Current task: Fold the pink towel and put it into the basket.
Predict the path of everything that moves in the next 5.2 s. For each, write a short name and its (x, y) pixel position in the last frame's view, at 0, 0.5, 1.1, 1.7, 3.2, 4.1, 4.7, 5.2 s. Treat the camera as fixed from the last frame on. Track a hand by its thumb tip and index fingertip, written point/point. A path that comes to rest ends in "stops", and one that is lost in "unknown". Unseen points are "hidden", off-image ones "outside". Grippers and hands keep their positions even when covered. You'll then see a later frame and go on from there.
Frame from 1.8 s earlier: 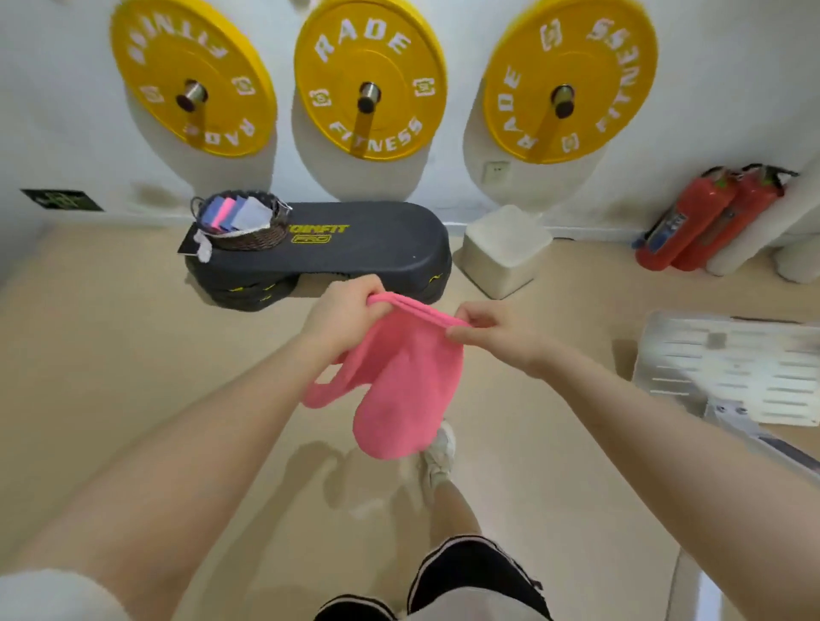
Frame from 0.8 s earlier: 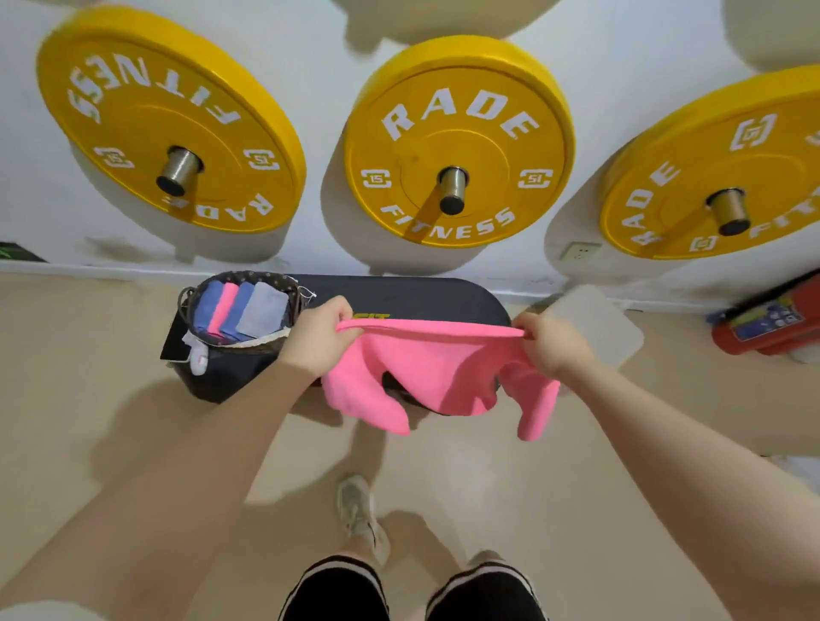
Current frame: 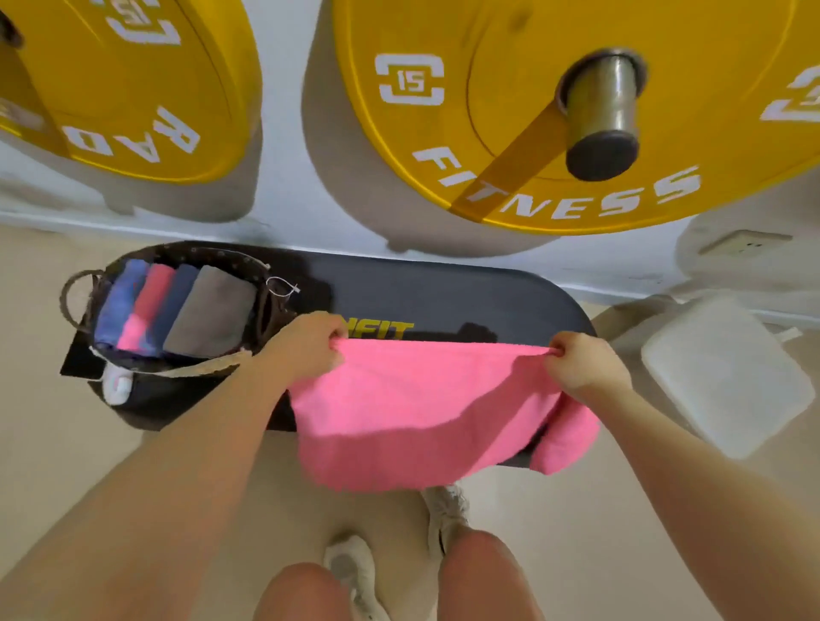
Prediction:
pink towel: (433, 410) (420, 366) (404, 377) (392, 378) (440, 361) (436, 358) (442, 395) (411, 385)
left hand: (340, 347)/(345, 341) (343, 284)/(351, 261) (327, 367)/(323, 338) (298, 378)/(309, 360) (501, 345)/(506, 299) (467, 429)/(467, 419) (359, 367)/(350, 364) (302, 377)/(290, 377)
right hand: (558, 352)/(552, 365) (505, 304)/(504, 286) (312, 295)/(318, 285) (328, 281)/(321, 261) (581, 307)/(572, 296) (594, 432)/(606, 425) (392, 353)/(391, 346) (313, 323)/(307, 316)

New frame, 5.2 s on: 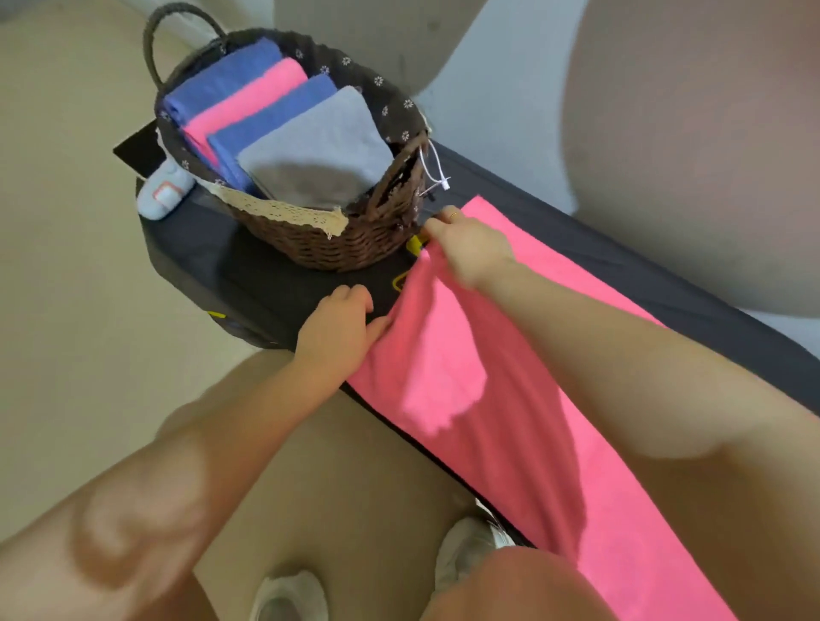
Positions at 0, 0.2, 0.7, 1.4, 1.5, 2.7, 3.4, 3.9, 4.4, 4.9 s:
pink towel: (545, 416) (540, 404) (566, 425) (583, 422) (584, 419) (570, 375) (563, 392) (561, 393) (582, 368) (588, 368)
left hand: (382, 312)/(365, 303) (385, 314)/(366, 304) (391, 304)/(383, 304) (405, 320)/(394, 322) (389, 288)/(379, 295) (707, 505)/(693, 522) (575, 261)/(573, 245) (544, 227)/(536, 224) (547, 202)/(563, 179) (514, 376)/(536, 319)
right hand: (439, 246)/(434, 234) (456, 233)/(448, 222) (508, 223)/(500, 201) (559, 196)/(557, 192) (550, 190)/(536, 177) (770, 386)/(761, 343) (745, 354)/(745, 350) (744, 343)/(739, 343) (791, 321)/(803, 309) (705, 469)/(707, 480)

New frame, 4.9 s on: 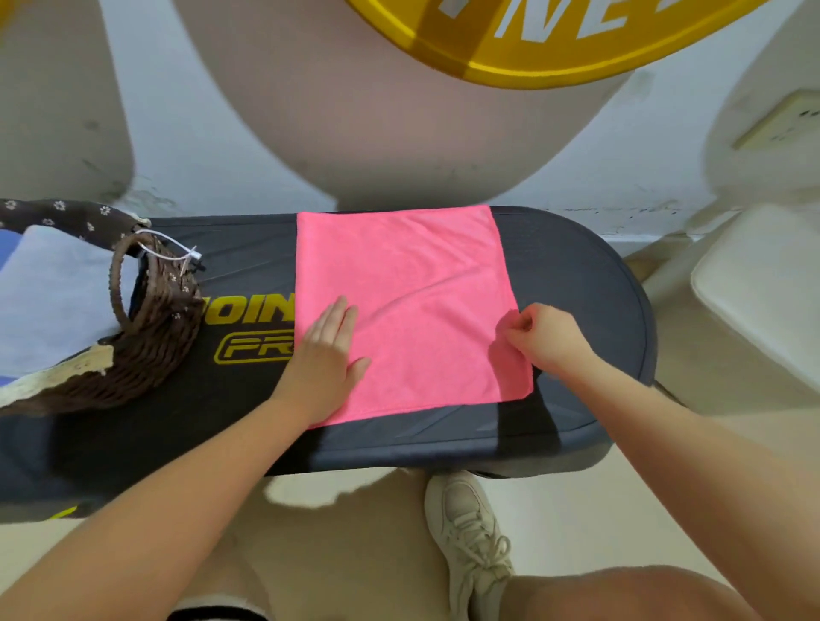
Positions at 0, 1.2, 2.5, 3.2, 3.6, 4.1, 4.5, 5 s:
pink towel: (410, 314) (402, 324) (397, 323) (398, 314) (394, 310) (399, 341) (403, 321) (408, 312)
left hand: (362, 359)/(348, 307) (349, 401)/(336, 399) (333, 435)/(356, 413) (362, 380)/(342, 373) (324, 382)/(327, 386) (303, 333)/(301, 336) (300, 273)/(299, 296) (308, 263)/(293, 243)
right hand: (511, 327)/(520, 331) (503, 317)/(509, 324) (517, 432)/(505, 398) (415, 415)/(399, 386) (500, 361)/(504, 355) (497, 339)/(495, 345) (489, 274)/(496, 296) (494, 259)/(514, 267)

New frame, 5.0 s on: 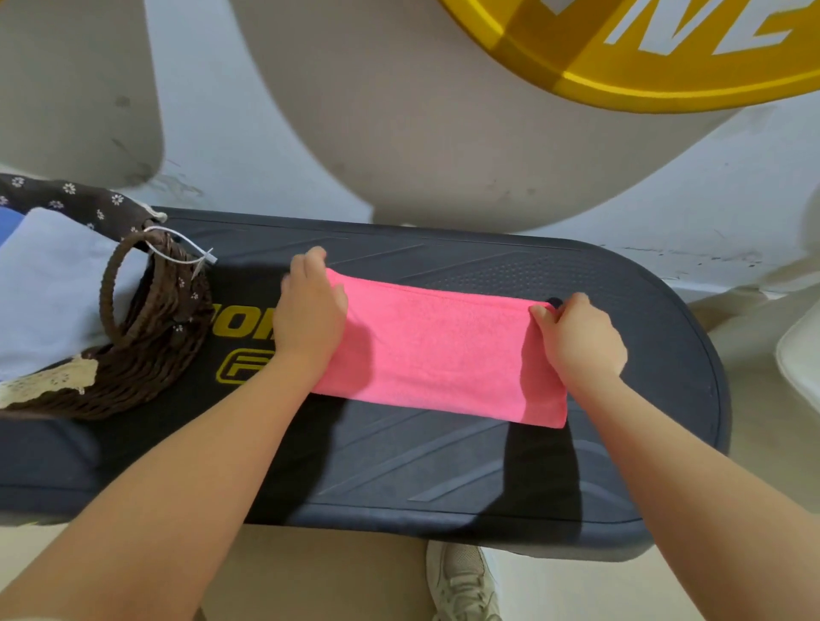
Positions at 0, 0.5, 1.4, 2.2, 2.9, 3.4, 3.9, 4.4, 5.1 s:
pink towel: (438, 350) (433, 351) (404, 345) (380, 339) (380, 338) (426, 331) (434, 344) (380, 288) (26, 272)
left hand: (333, 281)/(320, 255) (393, 373)/(356, 293) (479, 329)/(476, 286) (345, 325)/(343, 311) (336, 316)/(319, 321) (468, 362)/(451, 340) (448, 409)/(422, 356) (309, 246)/(365, 263) outside
right hand: (546, 301)/(567, 312) (495, 360)/(525, 313) (502, 342)/(503, 318) (392, 355)/(396, 339) (385, 378)/(409, 328) (450, 299)/(449, 322) (437, 319)/(466, 326) (385, 292)/(381, 270) (70, 207)/(59, 100)

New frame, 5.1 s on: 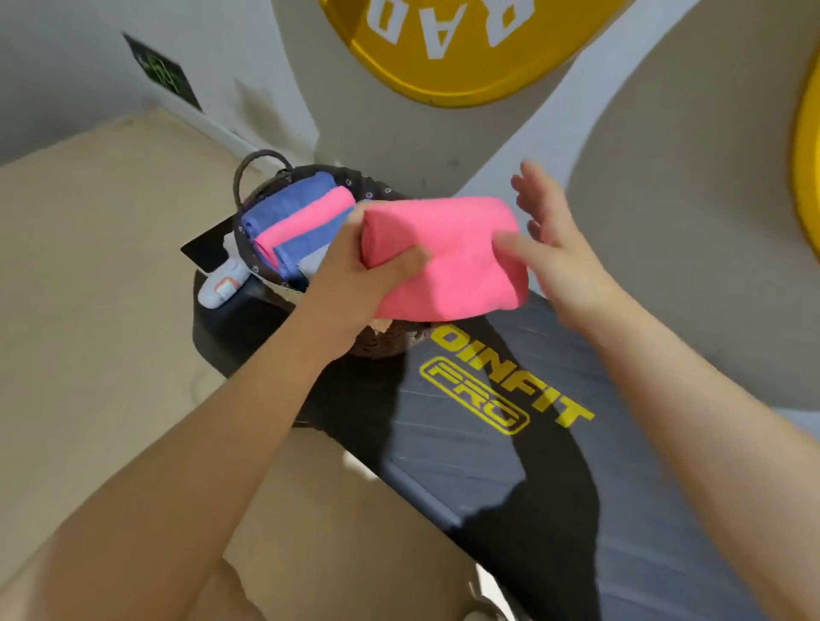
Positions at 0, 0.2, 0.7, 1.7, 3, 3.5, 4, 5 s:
pink towel: (443, 259) (387, 232) (383, 261) (367, 269) (374, 264) (366, 266) (373, 265) (372, 253)
left hand: (431, 252)/(405, 218) (372, 222)/(337, 192) (341, 265)/(344, 233) (396, 314)/(353, 320) (366, 332)/(344, 331) (353, 292)/(333, 250) (351, 297)/(333, 262) (334, 292)/(324, 236)
right hand: (492, 237)/(501, 176) (440, 213)/(407, 210) (406, 237)/(417, 227) (419, 279)/(401, 241) (388, 297)/(373, 272) (370, 250)/(414, 234) (364, 270)/(416, 247) (329, 278)/(345, 262)

